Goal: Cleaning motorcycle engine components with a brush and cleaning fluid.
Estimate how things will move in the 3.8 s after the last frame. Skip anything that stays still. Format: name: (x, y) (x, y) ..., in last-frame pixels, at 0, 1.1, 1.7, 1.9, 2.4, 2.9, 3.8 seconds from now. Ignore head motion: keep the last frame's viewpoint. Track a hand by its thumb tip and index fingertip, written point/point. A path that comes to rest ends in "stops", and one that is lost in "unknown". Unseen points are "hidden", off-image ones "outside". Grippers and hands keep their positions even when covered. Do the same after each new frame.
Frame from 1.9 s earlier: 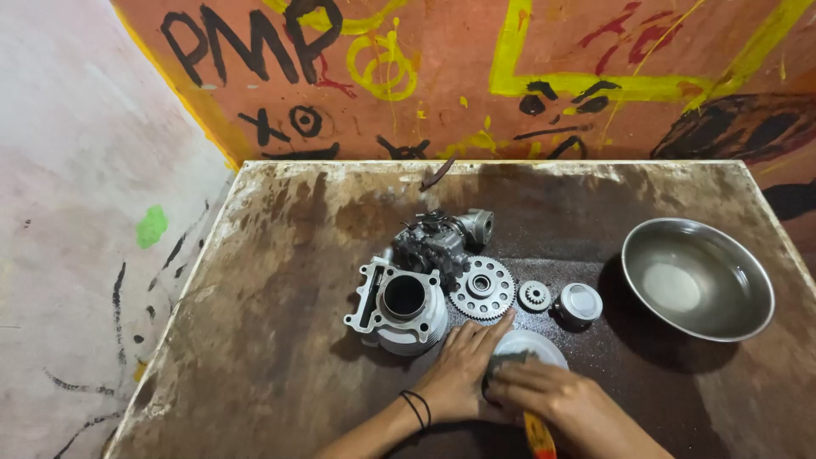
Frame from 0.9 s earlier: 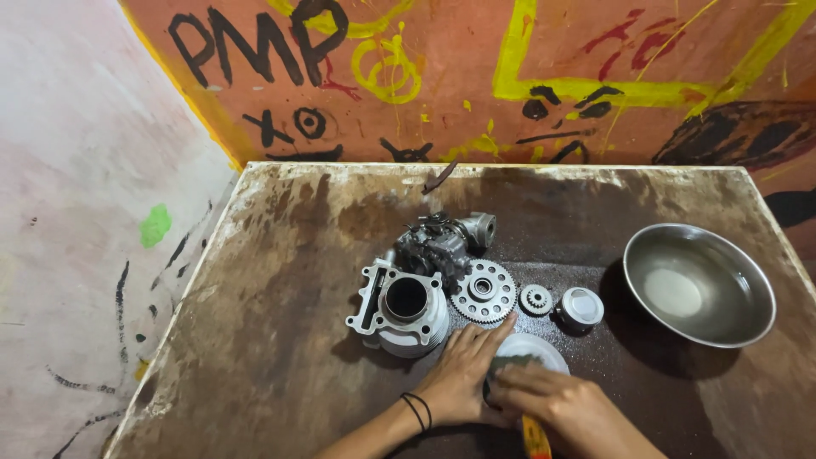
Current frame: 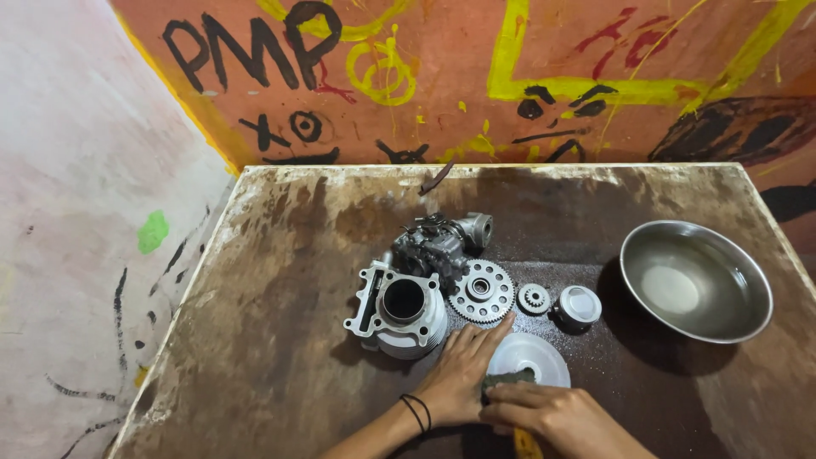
paintbrush with yellow and red handle: (522, 423) (535, 392) (510, 420) (527, 397) (531, 402) (507, 431) (537, 391)
left hand: (511, 433)/(508, 313) (517, 435)/(510, 313) (496, 418)/(509, 311) (513, 429)/(511, 313) (516, 432)/(510, 314) (493, 406)/(509, 313) (517, 433)/(510, 311)
right hand: (521, 439)/(488, 410) (545, 399)/(502, 365) (510, 430)/(483, 404) (531, 403)/(499, 364) (525, 411)/(496, 376) (508, 438)/(480, 415) (555, 420)/(512, 377)

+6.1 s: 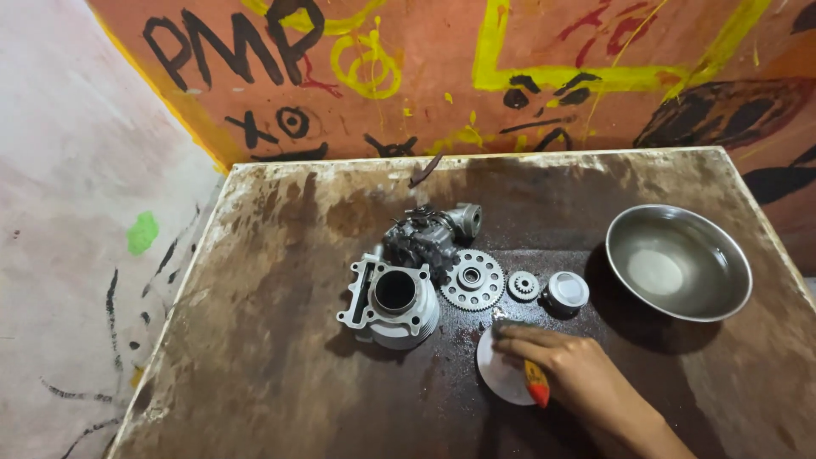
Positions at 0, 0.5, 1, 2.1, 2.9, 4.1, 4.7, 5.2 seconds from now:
paintbrush with yellow and red handle: (529, 363) (525, 375) (532, 365) (517, 385) (516, 384) (515, 380) (521, 373) (526, 364)
right hand: (534, 365)/(496, 339) (531, 378)/(496, 351) (538, 374)/(501, 343) (523, 385)/(489, 360) (521, 384)/(489, 359) (524, 381)/(489, 357) (525, 385)/(492, 354) (538, 379)/(513, 345)

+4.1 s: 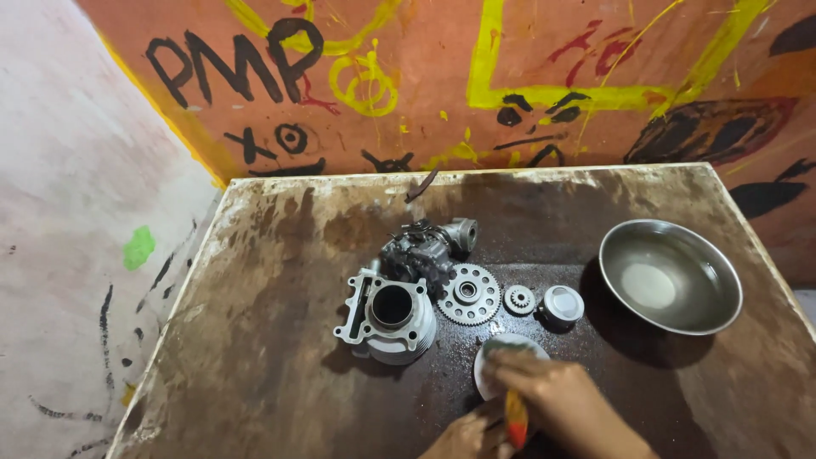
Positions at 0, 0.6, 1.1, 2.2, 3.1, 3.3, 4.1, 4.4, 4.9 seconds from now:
paintbrush with yellow and red handle: (514, 393) (520, 386) (525, 377) (524, 387) (568, 384) (569, 394) (572, 387) (571, 397) (573, 386)
left hand: (510, 444)/(518, 430) (515, 439)/(526, 426) (514, 440)/(531, 426) (518, 440)/(532, 423) (525, 454)/(530, 428) stops
right hand: (523, 394)/(487, 369) (524, 397)/(491, 366) (537, 392)/(511, 358) (529, 403)/(512, 370) (553, 397)/(534, 383) (551, 408)/(536, 402) (552, 406)/(538, 403) (550, 415)/(537, 415) (553, 399)/(535, 390)

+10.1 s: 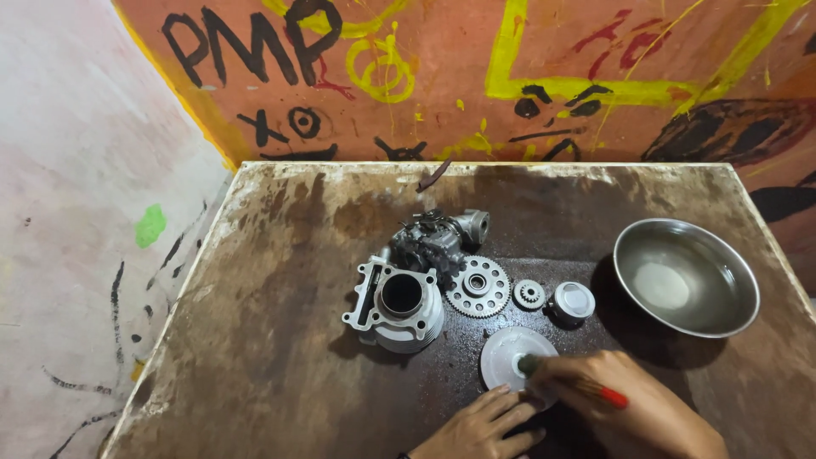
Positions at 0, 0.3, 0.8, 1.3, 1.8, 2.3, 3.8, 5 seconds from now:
paintbrush with yellow and red handle: (573, 382) (574, 379) (570, 389) (539, 382) (534, 370) (529, 380) (532, 374) (537, 372)
right hand: (552, 388)/(535, 374) (557, 385)/(535, 367) (544, 394)/(524, 353) (552, 392)/(532, 347) (542, 394)/(524, 361) (546, 396)/(517, 358) (535, 393)/(515, 365) (531, 384)/(528, 365)

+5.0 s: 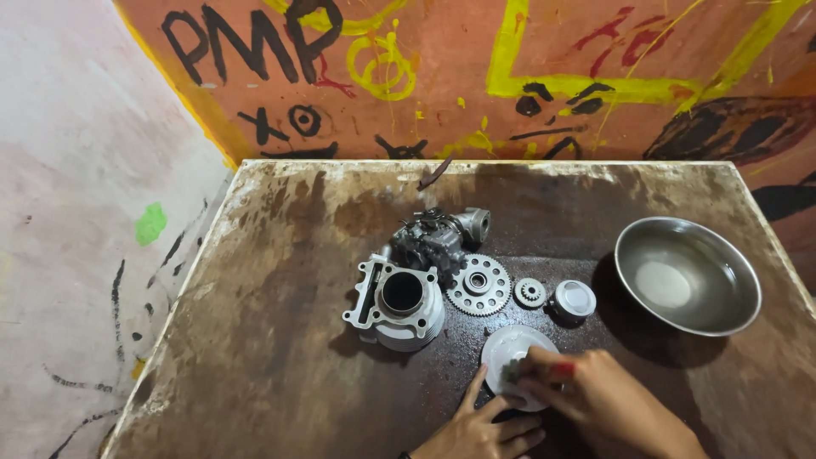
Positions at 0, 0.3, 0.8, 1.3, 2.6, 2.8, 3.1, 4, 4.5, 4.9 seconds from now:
paintbrush with yellow and red handle: (539, 371) (541, 370) (545, 374) (550, 358) (551, 382) (553, 370) (555, 374) (555, 368) stops
right hand: (533, 382)/(529, 364) (532, 383)/(523, 361) (531, 389)/(527, 370) (534, 373)/(531, 352) (538, 399)/(520, 379) (540, 389)/(520, 365) stops

